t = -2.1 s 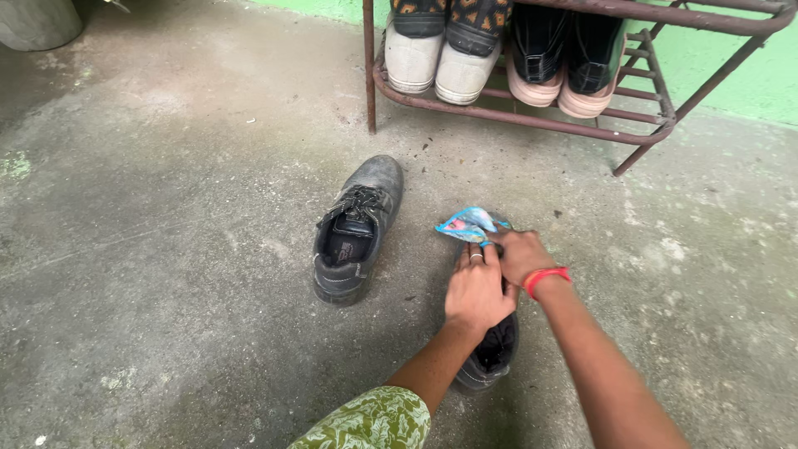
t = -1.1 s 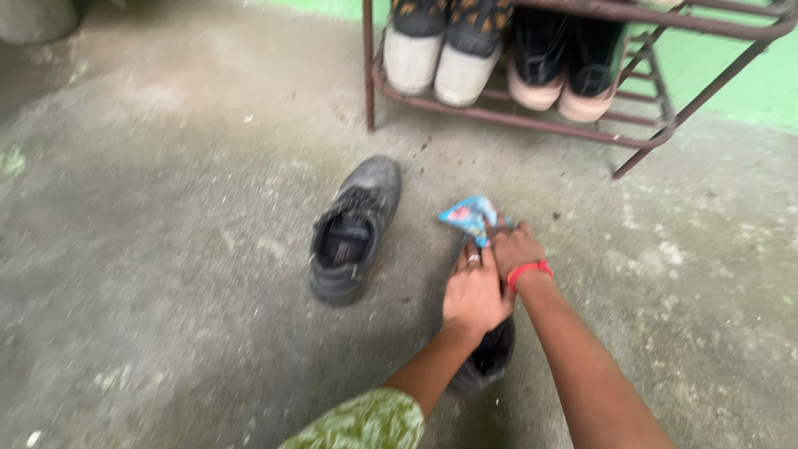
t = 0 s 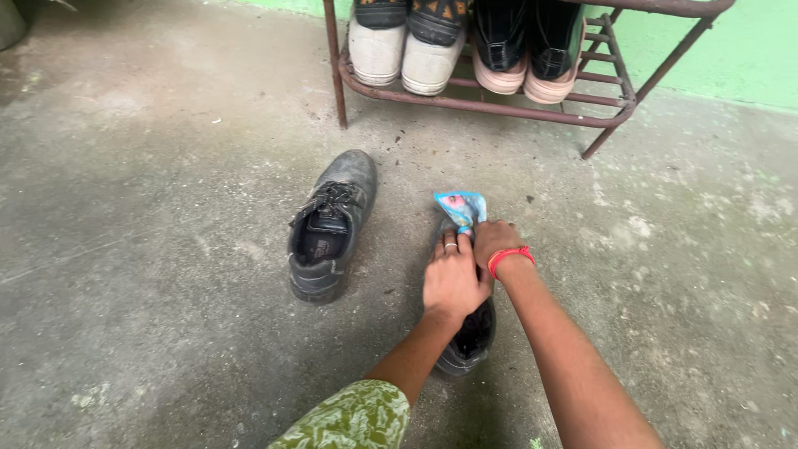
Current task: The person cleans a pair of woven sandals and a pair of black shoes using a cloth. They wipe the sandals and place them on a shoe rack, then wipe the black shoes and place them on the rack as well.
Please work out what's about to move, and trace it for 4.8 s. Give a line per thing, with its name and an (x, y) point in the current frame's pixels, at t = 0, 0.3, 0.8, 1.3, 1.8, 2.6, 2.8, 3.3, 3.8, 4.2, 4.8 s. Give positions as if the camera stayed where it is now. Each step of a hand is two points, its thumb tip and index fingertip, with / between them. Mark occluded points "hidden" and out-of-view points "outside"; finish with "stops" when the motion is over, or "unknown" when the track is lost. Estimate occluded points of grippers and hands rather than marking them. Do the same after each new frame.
blue patterned cloth: (463, 208) (463, 210) (473, 211) (483, 211) (450, 211) (443, 211) (448, 200) (452, 204) (492, 251) (459, 195) (502, 248)
right hand: (481, 248)/(485, 238) (474, 243)/(480, 238) (475, 243)/(481, 241) (485, 242)/(489, 232) (465, 226)/(461, 209) (465, 227)/(455, 206) (464, 220)/(462, 195) (470, 224)/(465, 201) (494, 240)/(504, 255) (468, 228)/(466, 198) (497, 242)/(516, 248)

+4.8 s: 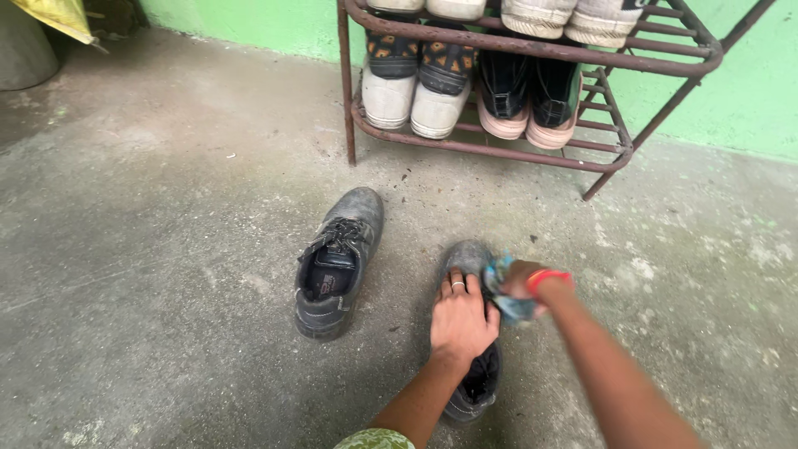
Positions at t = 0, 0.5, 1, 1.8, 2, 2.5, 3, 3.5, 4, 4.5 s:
blue patterned cloth: (504, 288) (433, 276) (427, 292) (424, 289) (419, 290) (421, 270) (425, 260) (495, 236) (467, 227) (519, 339)
left hand: (489, 306)/(466, 279) (491, 316)/(490, 305) (494, 318)/(492, 312) (496, 320)/(491, 298) (496, 320)/(491, 300) (498, 320)/(495, 301) (497, 323)/(493, 312) (496, 315)/(491, 305) (494, 307)/(490, 295) (494, 304)/(501, 288)
right hand: (498, 283)/(518, 289) (451, 276)/(441, 269) (445, 281)/(434, 279) (436, 283)/(428, 274) (432, 277)/(426, 267) (435, 263)/(432, 258) (445, 268)/(438, 258) (484, 261)/(492, 255) (480, 250)/(476, 234) (520, 333)/(513, 329)

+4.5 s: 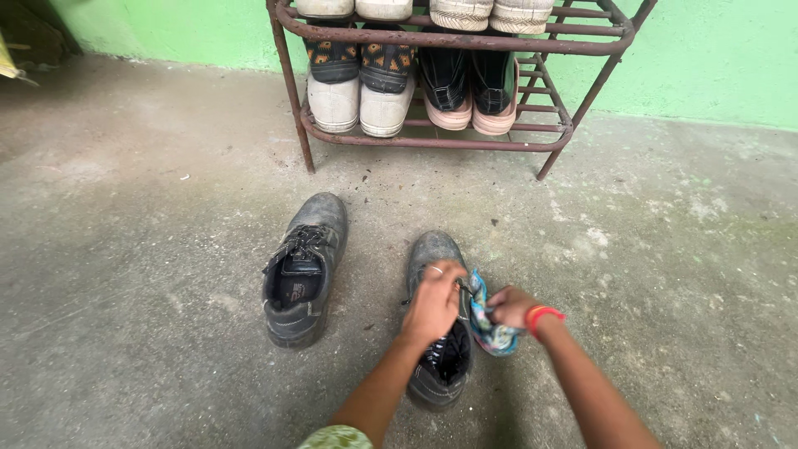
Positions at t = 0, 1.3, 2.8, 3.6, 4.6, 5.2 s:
blue patterned cloth: (487, 318) (442, 255) (441, 254) (447, 255) (483, 291) (492, 285)
left hand: (455, 287)/(461, 271) (437, 276)/(412, 261) (441, 280)/(415, 256) (437, 278)/(413, 257) (459, 304)/(434, 291) (460, 343)/(464, 322)
right hand: (487, 313)/(481, 310) (453, 271)/(457, 258) (454, 274)/(453, 259) (451, 281)/(457, 261) (492, 288)/(482, 283) (503, 279)/(498, 276)

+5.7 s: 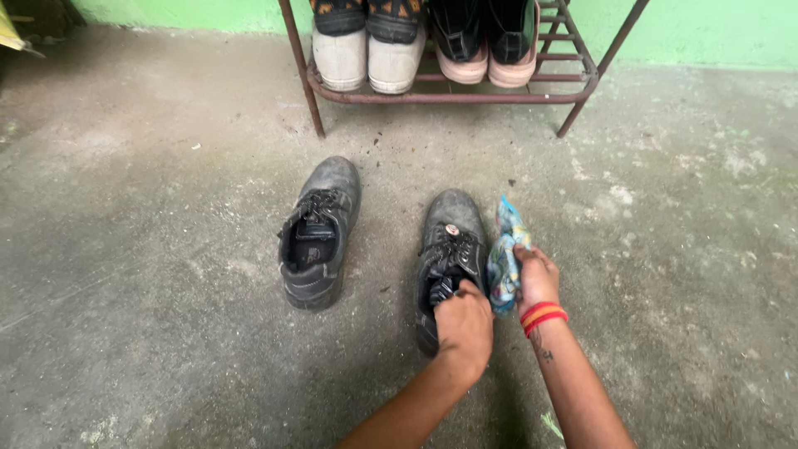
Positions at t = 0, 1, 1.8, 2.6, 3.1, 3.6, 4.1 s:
blue patterned cloth: (505, 254) (420, 251) (450, 263) (425, 240) (427, 246) (430, 203) (391, 238)
black lace-up shoe with round sticker: (451, 272) (409, 262) (424, 257) (423, 261) (421, 259) (420, 263) (411, 255)
left hand: (478, 306)/(463, 292) (409, 287)/(391, 278) (433, 266)/(424, 277) (402, 238)/(401, 262) (402, 240)/(397, 265) (400, 240)/(397, 261) (380, 254)/(376, 259)
right hand: (517, 248)/(514, 246) (422, 288)/(424, 262) (438, 298)/(449, 272) (425, 278)/(427, 246) (423, 279)/(429, 247) (426, 223)/(430, 200) (397, 261)/(396, 241)

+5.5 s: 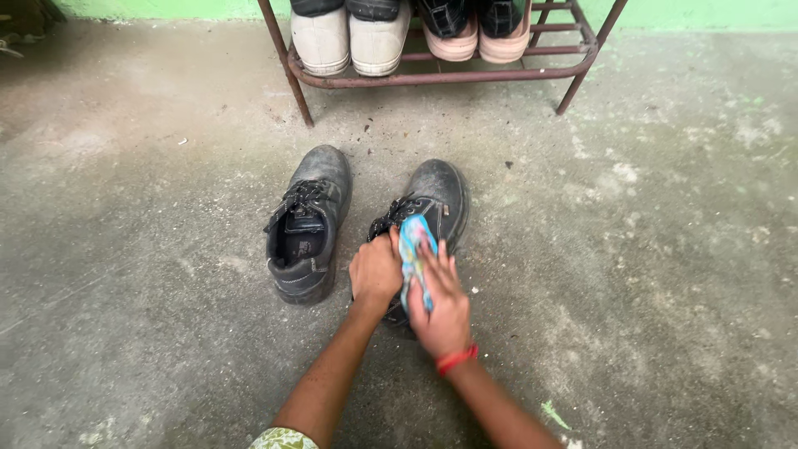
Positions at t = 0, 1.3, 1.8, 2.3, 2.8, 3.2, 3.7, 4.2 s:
blue patterned cloth: (416, 247) (388, 255) (393, 207) (404, 211) (408, 233) (423, 210) (408, 202) (402, 226)
black lace-up shoe with round sticker: (419, 244) (405, 234) (400, 249) (411, 250) (416, 247) (416, 249) (409, 249) (413, 244)
left hand: (395, 229)/(393, 251) (372, 227)/(372, 250) (368, 232)/(366, 251) (385, 233)/(383, 252) (389, 232)/(387, 252) (394, 229)/(390, 248) (380, 229)/(378, 247) (387, 229)/(384, 251)
right hand: (416, 280)/(419, 251) (385, 285)/(397, 251) (392, 230)/(396, 205) (414, 238)/(404, 207) (412, 270)/(411, 239) (428, 237)/(433, 209) (414, 222)/(419, 192) (411, 259)/(410, 229)

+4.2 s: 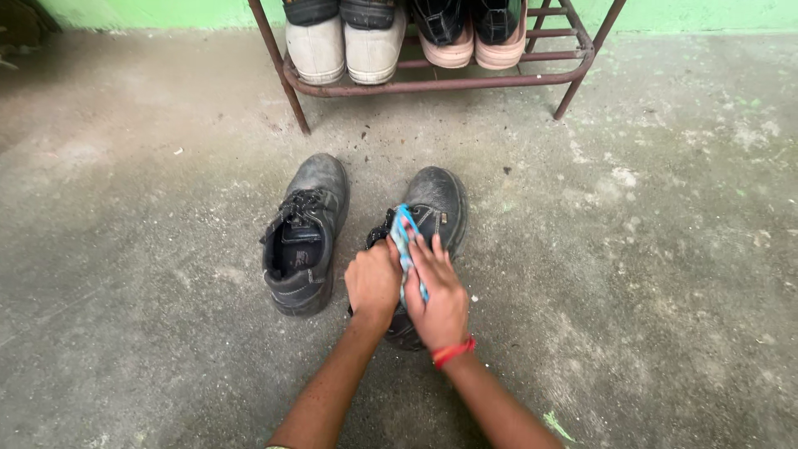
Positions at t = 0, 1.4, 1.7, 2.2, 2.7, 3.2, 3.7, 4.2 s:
blue patterned cloth: (404, 237) (476, 232) (490, 243) (488, 306) (521, 261) stops
black lace-up shoe with round sticker: (415, 254) (447, 263) (452, 265) (460, 270) (433, 269) (432, 262) stops
left hand: (389, 240)/(386, 261) (461, 250)/(455, 254) (467, 259)/(460, 262) (466, 347)/(437, 309) (516, 322)/(491, 323) (488, 320)/(498, 231) (483, 303)/(482, 226) (485, 295)/(478, 227)
right hand: (413, 270)/(412, 240) (481, 257)/(482, 239) (493, 260)/(497, 247) (500, 287)/(493, 283) (539, 259)/(530, 249) (529, 270)/(531, 260) (542, 267)/(535, 258) (539, 260)/(537, 250)

